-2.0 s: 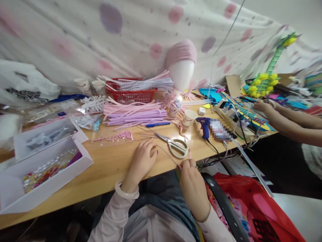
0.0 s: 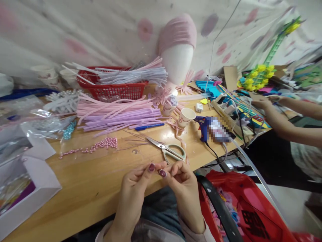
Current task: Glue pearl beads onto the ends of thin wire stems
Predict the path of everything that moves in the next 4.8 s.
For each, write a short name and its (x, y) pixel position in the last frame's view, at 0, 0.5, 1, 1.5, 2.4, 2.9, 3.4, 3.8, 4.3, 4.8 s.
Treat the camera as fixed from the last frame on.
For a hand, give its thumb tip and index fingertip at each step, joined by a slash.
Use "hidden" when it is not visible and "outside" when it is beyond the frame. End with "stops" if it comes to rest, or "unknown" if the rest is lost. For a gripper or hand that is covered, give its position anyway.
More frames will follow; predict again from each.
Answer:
thin pink wire stem: (157, 169) (176, 162) (174, 169) (159, 170) (163, 171) (160, 164) (155, 169) stops
left hand: (155, 164)/(160, 167) (136, 157)/(137, 157) (155, 166)/(158, 168) (163, 182)/(166, 177) (165, 180)/(167, 183) (165, 174)/(158, 176) (161, 174)/(153, 176) (160, 173)/(155, 174) (159, 177)/(155, 173) (161, 182)/(157, 174)
right hand: (162, 170)/(173, 176) (221, 176)/(215, 167) (199, 165)/(185, 172) (153, 158)/(153, 162) (159, 155)/(161, 156) (162, 154)/(162, 152) (154, 153)/(155, 151) (154, 153)/(157, 149) (157, 152)/(163, 154) (155, 158)/(163, 156)

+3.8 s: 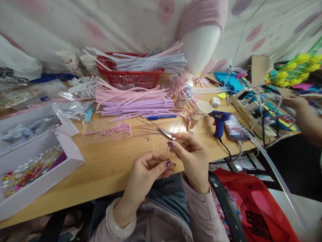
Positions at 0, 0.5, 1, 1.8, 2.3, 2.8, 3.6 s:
thin pink wire stem: (168, 154) (168, 151) (167, 153) (164, 158) (169, 154) (178, 153) (166, 157)
left hand: (173, 160)/(167, 161) (172, 163)/(167, 160) (173, 168)/(168, 161) (168, 163)/(158, 154) (168, 166)/(160, 157) (166, 163)/(163, 155) (173, 160)/(171, 164)
right hand: (168, 141)/(171, 137) (172, 140)/(177, 143) (169, 145)/(178, 145) (161, 147)/(165, 150) (171, 139)/(176, 147) (203, 129)/(199, 136) (164, 147)/(168, 156)

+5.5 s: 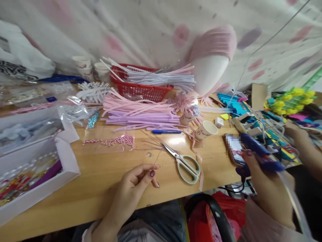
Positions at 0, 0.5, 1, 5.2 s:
thin pink wire stem: (154, 168) (148, 174) (146, 183) (144, 172)
left hand: (156, 169)/(158, 168) (149, 175)/(154, 175) (147, 185)/(146, 188) (143, 173)/(149, 174)

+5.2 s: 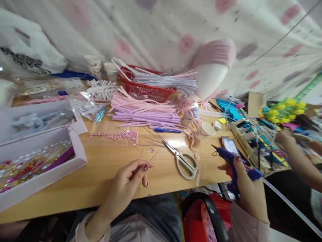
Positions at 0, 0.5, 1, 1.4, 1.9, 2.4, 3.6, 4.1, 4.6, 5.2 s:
thin pink wire stem: (148, 163) (147, 165) (152, 156) (147, 160) (157, 162) (156, 164) (158, 164) (150, 169) (150, 170) (148, 172)
blue hot glue gun: hidden (228, 143) (222, 141) stops
left hand: (148, 164)/(151, 166) (149, 163)/(150, 168) (152, 157)/(154, 164) (148, 159)/(153, 164) (119, 164)/(123, 158) (100, 132)/(101, 134) (140, 148)/(135, 149) (137, 145)/(135, 148) (134, 145)/(133, 148) (135, 148)/(134, 153)

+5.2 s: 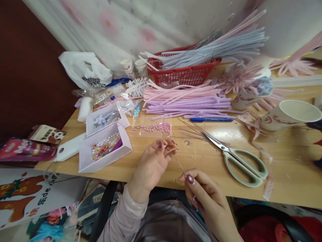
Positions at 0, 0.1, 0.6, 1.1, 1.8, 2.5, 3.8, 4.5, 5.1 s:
thin pink wire stem: (181, 168) (181, 168) (182, 168) (184, 167) (197, 171) (196, 169) (200, 172) stops
small pink pearl bead: (164, 143) (165, 144) (166, 145) (169, 146) (179, 149) (182, 149) (183, 151) stops
left hand: (163, 142)/(165, 146) (165, 143)/(166, 146) (167, 143)/(167, 147) (171, 145)/(170, 147) (179, 148)/(176, 148) (183, 148)/(182, 148) (185, 150)/(179, 147) (183, 149)/(180, 149) (186, 150)/(183, 150)
right hand: (189, 174)/(180, 183) (189, 175)/(180, 184) (188, 173)/(179, 181) (191, 175)/(183, 186) (212, 178)/(193, 185) (204, 176)/(193, 185) (213, 180)/(197, 185) (219, 179)/(199, 185) (214, 180)/(199, 188)

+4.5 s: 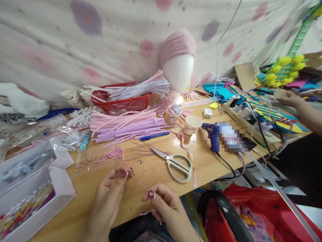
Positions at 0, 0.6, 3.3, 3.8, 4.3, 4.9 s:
thin pink wire stem: (143, 186) (142, 187) (126, 180) (129, 178) stops
blue hot glue gun: (213, 134) (213, 134) (194, 189) (194, 183) (189, 183) (188, 184)
left hand: (126, 172)/(126, 172) (126, 172)/(127, 172) (117, 181)/(125, 162) (119, 179)/(128, 161) (120, 179)/(129, 164) (121, 178)/(128, 164)
right hand: (149, 188)/(145, 200) (148, 190)/(144, 204) (185, 193)/(184, 198) (180, 187)/(192, 201) (181, 186)/(181, 206) (181, 185)/(182, 198)

